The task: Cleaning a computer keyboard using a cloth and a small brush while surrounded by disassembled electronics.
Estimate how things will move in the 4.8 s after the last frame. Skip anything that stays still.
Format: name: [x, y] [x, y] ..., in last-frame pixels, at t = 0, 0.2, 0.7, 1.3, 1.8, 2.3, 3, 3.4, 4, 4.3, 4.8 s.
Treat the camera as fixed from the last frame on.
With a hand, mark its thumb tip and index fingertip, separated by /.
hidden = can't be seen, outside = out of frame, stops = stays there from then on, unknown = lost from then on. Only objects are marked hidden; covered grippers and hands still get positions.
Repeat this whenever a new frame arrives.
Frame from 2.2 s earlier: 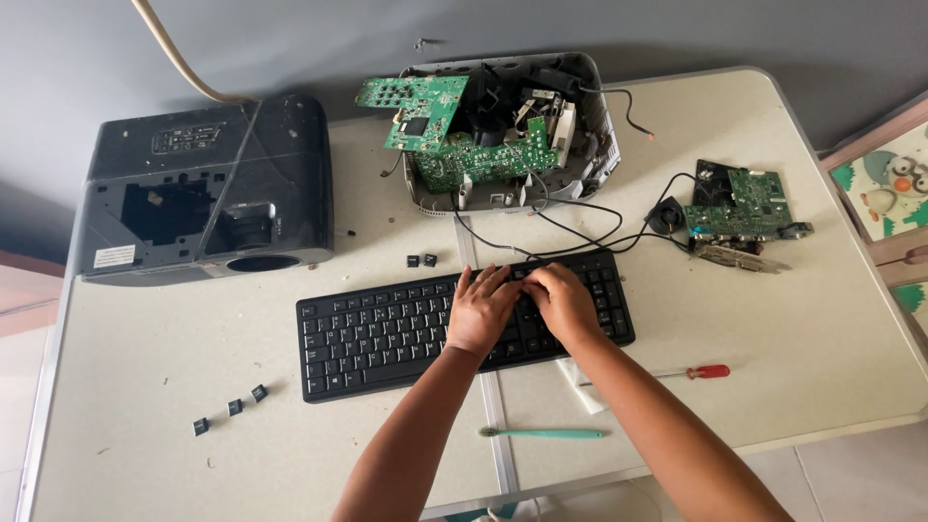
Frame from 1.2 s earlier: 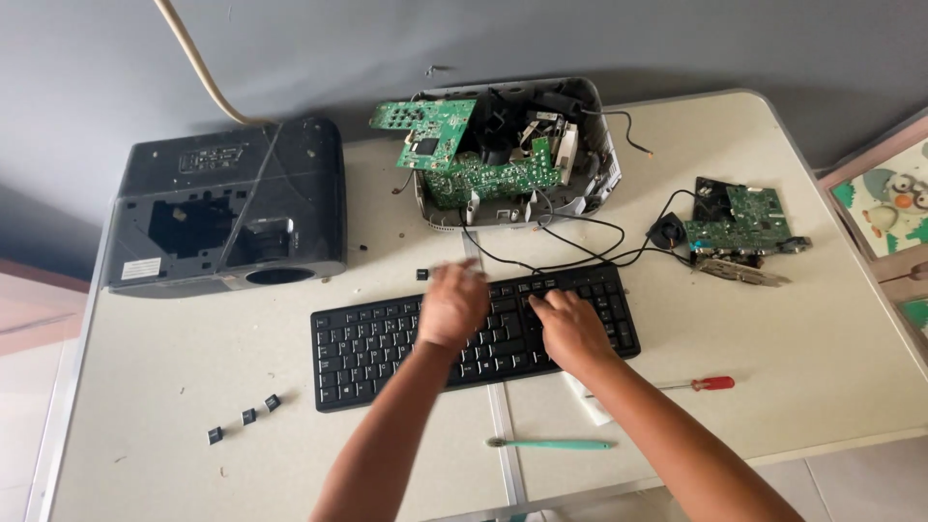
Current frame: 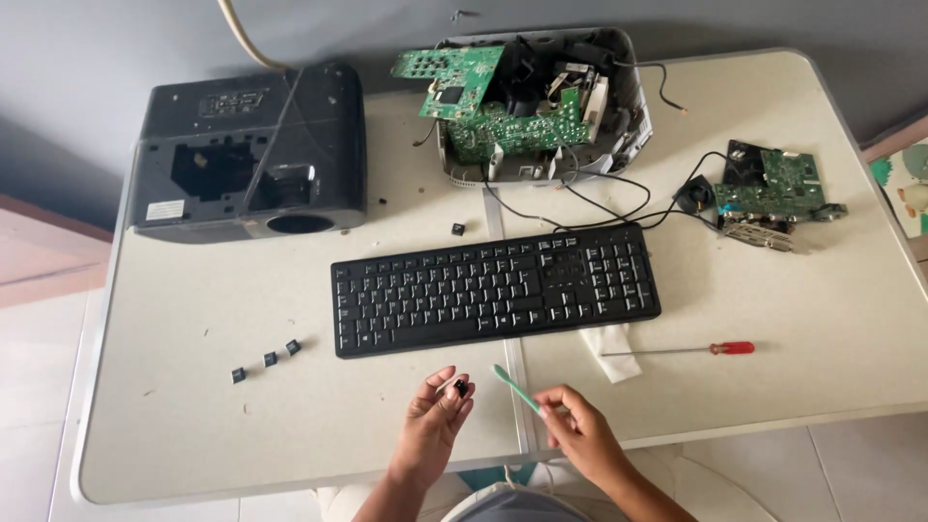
green toothbrush: [528, 399] [501, 418] [503, 423] [517, 412] [516, 414] [520, 402] [550, 405] stops
black keycap: [461, 387] [462, 393] [465, 405] [464, 399] [474, 400] [479, 400] [537, 339] [555, 291] [563, 253] stops
left hand: [452, 393]/[451, 372] [452, 400]/[450, 378] [455, 410]/[456, 376] [454, 405]/[452, 374] [472, 399]/[464, 359] [484, 401]/[469, 358] [537, 347]/[532, 293] [559, 303]/[566, 249] [552, 279]/[557, 251] stops
right hand: [543, 416]/[536, 406] [518, 432]/[504, 420] [518, 435]/[507, 431] [531, 427]/[519, 419] [534, 429]/[522, 422] [531, 413]/[525, 400] [616, 454]/[627, 466] [560, 300]/[562, 289] [570, 258]/[565, 252] stops

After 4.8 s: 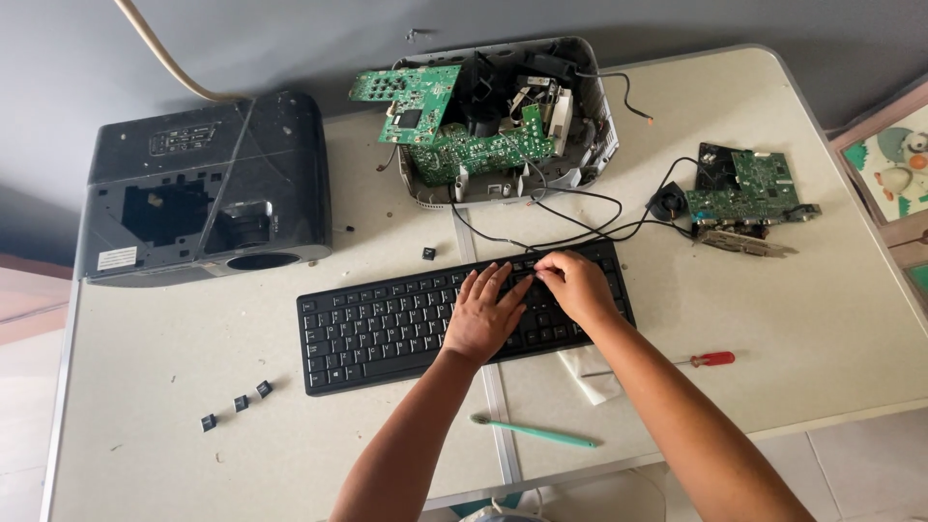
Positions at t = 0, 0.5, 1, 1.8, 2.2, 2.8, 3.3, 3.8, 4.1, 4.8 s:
black keycap: [428, 252] [428, 252] [428, 252] [428, 252] [428, 252] [428, 252] [428, 252] [428, 252] [440, 296] [471, 408]
left hand: [524, 305]/[532, 277] [524, 304]/[532, 275] [526, 306]/[520, 269] [526, 308]/[524, 273] [523, 306]/[530, 277] [522, 308]/[527, 281] [520, 313]/[525, 284] [432, 271]/[435, 244] [427, 261]/[431, 251] [465, 409]/[464, 372]
right hand: [541, 276]/[539, 270] [538, 289]/[534, 273] [551, 285]/[545, 270] [541, 285]/[534, 277] [523, 323]/[533, 275] [532, 314]/[533, 276] [540, 320]/[531, 284] [546, 434]/[528, 410] [534, 457]/[528, 435] [532, 445]/[533, 446]

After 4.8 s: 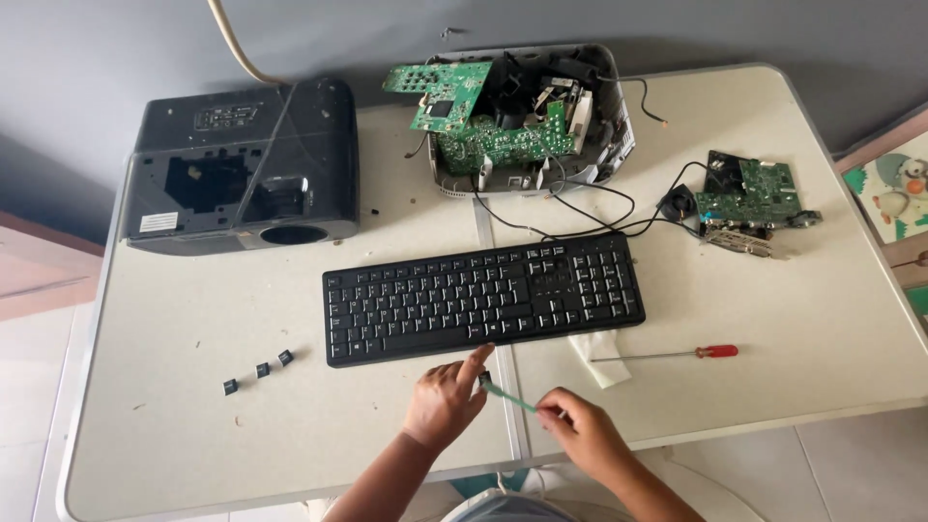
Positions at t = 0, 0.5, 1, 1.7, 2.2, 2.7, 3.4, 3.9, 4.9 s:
black keycap: [484, 378] [480, 398] [476, 382] [475, 378] [477, 385] [472, 387] [511, 380] [529, 371] [564, 257]
left hand: [480, 377]/[482, 340] [475, 397]/[489, 352] [467, 390]/[476, 369] [465, 386]/[477, 367] [468, 397]/[476, 367] [463, 397]/[470, 378] [502, 385]/[512, 353] [525, 385]/[525, 342] [554, 287]/[557, 251]
right hand: [542, 415]/[542, 416] [529, 418]/[529, 418] [539, 411]/[538, 416] [540, 410]/[537, 411] [534, 417]/[531, 425] [533, 419]/[535, 422] [532, 399]/[532, 382] [537, 386]/[535, 368] [573, 267]/[568, 253]

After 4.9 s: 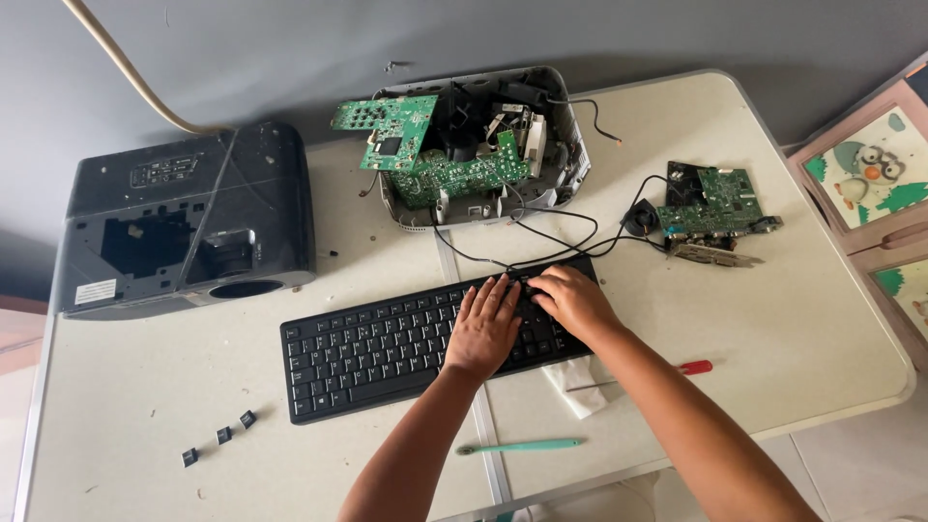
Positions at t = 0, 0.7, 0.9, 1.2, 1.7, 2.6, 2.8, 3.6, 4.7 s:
green toothbrush: [522, 445] [522, 445] [522, 445] [522, 445] [522, 445] [522, 445] [522, 445] [517, 436] [506, 455]
black keycap: [190, 457] [190, 457] [190, 457] [190, 457] [190, 457] [190, 457] [190, 457] [193, 457] [447, 429]
left hand: [521, 321]/[519, 283] [519, 320]/[522, 284] [519, 319]/[523, 285] [519, 319]/[526, 286] [516, 320]/[523, 289] [513, 324]/[522, 292] [504, 323]/[505, 286] [189, 475]/[179, 447] [445, 462]/[444, 427]
right hand: [539, 297]/[532, 283] [537, 297]/[529, 287] [536, 298]/[531, 287] [540, 297]/[530, 288] [543, 319]/[527, 285] [538, 320]/[529, 291] [542, 320]/[530, 288] [519, 452]/[511, 429] [508, 493]/[507, 483]

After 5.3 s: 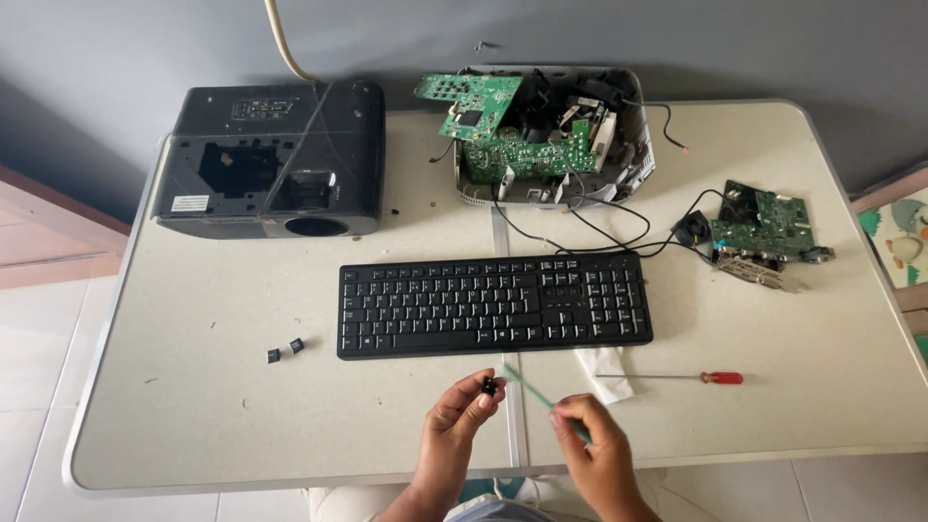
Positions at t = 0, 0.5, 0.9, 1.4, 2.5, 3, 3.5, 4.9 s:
green toothbrush: [548, 403] [558, 399] [551, 408] [537, 426] [533, 423] [541, 418] [556, 407] hidden
black keycap: [489, 386] [492, 381] [498, 390] [487, 387] [489, 394] [494, 391] [500, 378] [537, 392]
left hand: [488, 400]/[492, 375] [491, 396]/[494, 369] [492, 405]/[499, 380] [485, 404]/[492, 379] [487, 405]/[496, 387] [492, 404]/[501, 381] [504, 398]/[498, 371] [530, 401]/[533, 349]
right hand: [554, 418]/[555, 417] [561, 420]/[564, 415] [559, 426]/[560, 425] [551, 449]/[553, 451] [547, 451]/[550, 449] [548, 440]/[553, 437] [565, 423]/[568, 419] [548, 411]/[548, 390]

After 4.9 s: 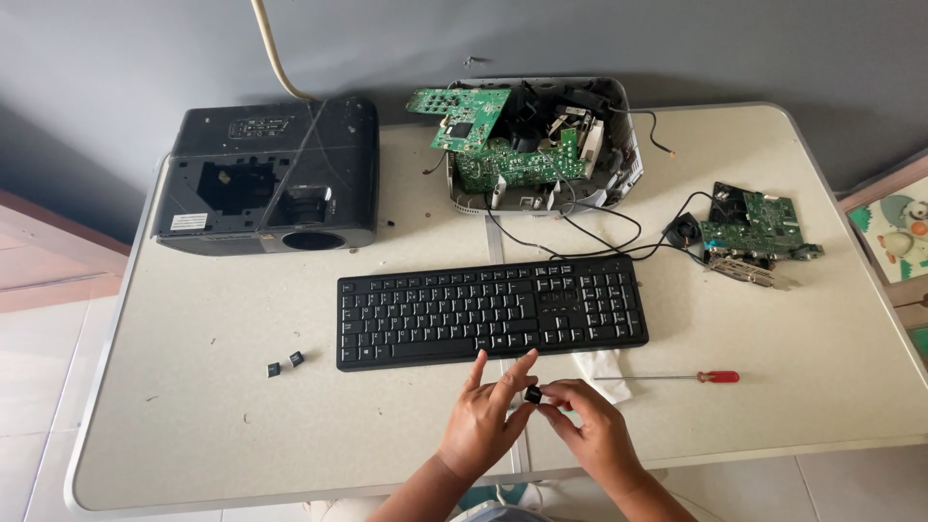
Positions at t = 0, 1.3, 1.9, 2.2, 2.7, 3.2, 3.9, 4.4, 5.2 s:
black keycap: [532, 394] [552, 294] [545, 291] hidden hidden hidden hidden hidden hidden
left hand: [525, 404]/[527, 352] [516, 342]/[525, 321] [529, 321]/[546, 294] [527, 322]/[546, 294] [526, 327]/[545, 295] [527, 328]/[543, 298] [462, 329]/[470, 291] [279, 386]/[261, 356] [279, 376]/[268, 359]
right hand: [543, 413]/[543, 392] [557, 304]/[554, 289] [551, 302]/[548, 292] [554, 301]/[546, 290] [561, 306]/[543, 287] [564, 323]/[546, 292] [566, 326]/[546, 291] [570, 328]/[554, 289] [556, 409]/[543, 388]

